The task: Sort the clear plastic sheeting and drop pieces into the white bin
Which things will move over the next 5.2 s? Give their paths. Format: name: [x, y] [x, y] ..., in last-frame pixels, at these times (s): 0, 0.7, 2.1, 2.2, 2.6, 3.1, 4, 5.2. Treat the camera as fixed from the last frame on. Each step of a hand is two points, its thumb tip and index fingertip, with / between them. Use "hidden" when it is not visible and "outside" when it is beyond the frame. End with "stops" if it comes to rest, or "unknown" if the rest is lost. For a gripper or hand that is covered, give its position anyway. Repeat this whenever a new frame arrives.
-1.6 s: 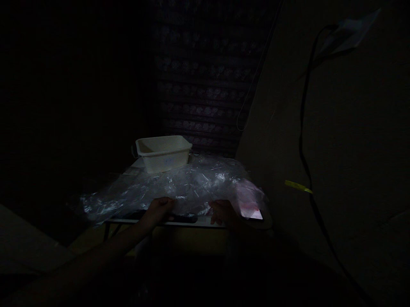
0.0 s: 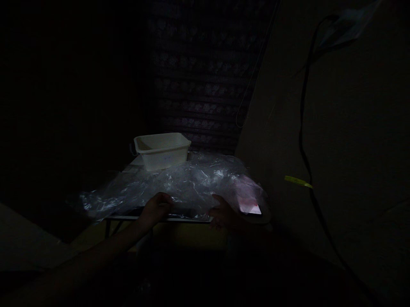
small clear plastic piece: [190, 207] [189, 211] [190, 215] [191, 215] [191, 215] [183, 222] [186, 237] [199, 184]
left hand: [173, 205]/[170, 201] [172, 209]/[165, 203] [175, 218]/[169, 211] [175, 218]/[170, 211] [174, 218]/[169, 211] [169, 218]/[164, 223] [178, 227]/[184, 232] [177, 187]/[190, 199]
right hand: [207, 212]/[212, 196] [210, 211]/[213, 200] [211, 211]/[212, 204] [212, 211]/[213, 204] [213, 214]/[213, 207] [208, 226]/[208, 233] [200, 227]/[194, 232] [203, 179]/[203, 180]

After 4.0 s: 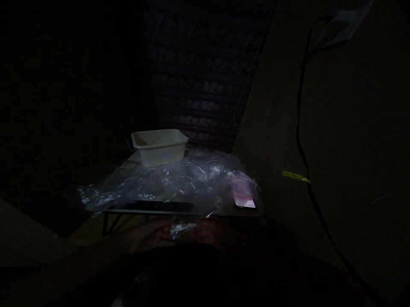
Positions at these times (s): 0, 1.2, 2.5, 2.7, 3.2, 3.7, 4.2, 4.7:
small clear plastic piece: [183, 229] [196, 179] [191, 192] [185, 198] [187, 197] [188, 195] [191, 194] [184, 194]
left hand: [175, 219]/[181, 224] [174, 181]/[187, 192] [180, 188]/[181, 187] [179, 188]/[177, 190] [179, 188]/[180, 187] [177, 187]/[177, 186] [177, 190]/[177, 188] [173, 188]/[176, 188]
right hand: [197, 220]/[191, 224] [200, 173]/[200, 175] [203, 180]/[204, 181] [202, 185]/[201, 186] [199, 185]/[200, 188] [200, 187]/[201, 187] [204, 186]/[202, 185] [201, 182]/[200, 184]

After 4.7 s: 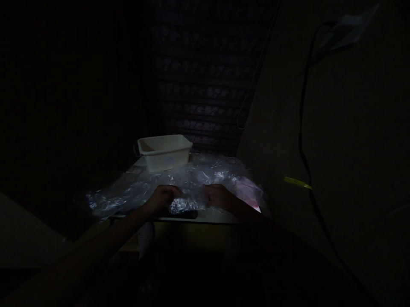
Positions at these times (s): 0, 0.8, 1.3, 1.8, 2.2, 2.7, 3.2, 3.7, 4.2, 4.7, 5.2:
small clear plastic piece: [188, 200] [191, 196] [192, 195] [191, 195] [190, 195] [191, 195] [191, 195] [194, 196] [195, 199] [199, 198] [191, 190]
left hand: [177, 194]/[180, 195] [183, 194]/[178, 195] [181, 193]/[178, 192] [179, 194]/[177, 190] [179, 194]/[178, 191] [179, 190]/[177, 191] [178, 193]/[172, 190] [180, 194]/[185, 189] [183, 205]/[187, 196] [199, 208]/[200, 193] [186, 184]/[188, 185]
right hand: [205, 188]/[204, 190] [203, 192]/[205, 192] [205, 192]/[208, 191] [206, 190]/[206, 187] [200, 197]/[205, 184] [208, 192]/[208, 193] [208, 191]/[209, 190] [207, 194]/[206, 194] [206, 198]/[205, 193] [202, 197]/[202, 190] [200, 191]/[195, 186]

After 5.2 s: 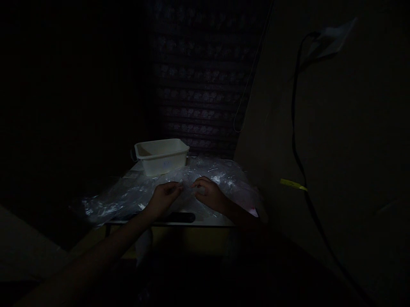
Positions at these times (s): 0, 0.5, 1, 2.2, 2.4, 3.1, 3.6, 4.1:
small clear plastic piece: [188, 194] [186, 198] [185, 203] [185, 203] [186, 204] [188, 206] [193, 210] [186, 206]
right hand: [197, 195]/[192, 189] [195, 194]/[193, 194] [194, 195]/[193, 196] [193, 189]/[191, 185] [191, 190]/[192, 190] [193, 186]/[192, 190] [191, 196]/[194, 198] [191, 202]/[194, 206]

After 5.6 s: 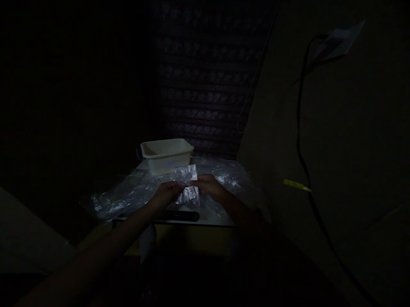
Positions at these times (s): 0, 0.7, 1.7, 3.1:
small clear plastic piece: [188, 185] [186, 182] [188, 187] [187, 172]
left hand: [186, 186]/[184, 192] [182, 186]/[185, 185] [178, 186]/[182, 178] [186, 177]/[180, 177]
right hand: [191, 183]/[193, 186] [194, 185]/[196, 187] [195, 183]/[196, 181] [195, 176]/[196, 177]

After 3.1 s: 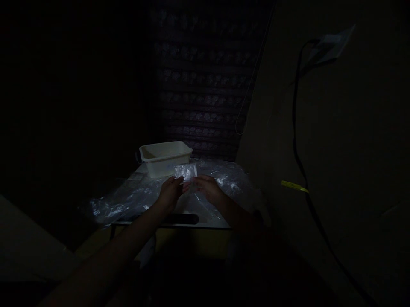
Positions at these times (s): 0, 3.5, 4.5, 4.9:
clear plastic sheet: hidden [182, 181] [201, 191] [204, 181]
right hand: [194, 179]/[195, 179] [207, 163]/[204, 164] [214, 183]/[214, 185] [206, 159]/[204, 164]

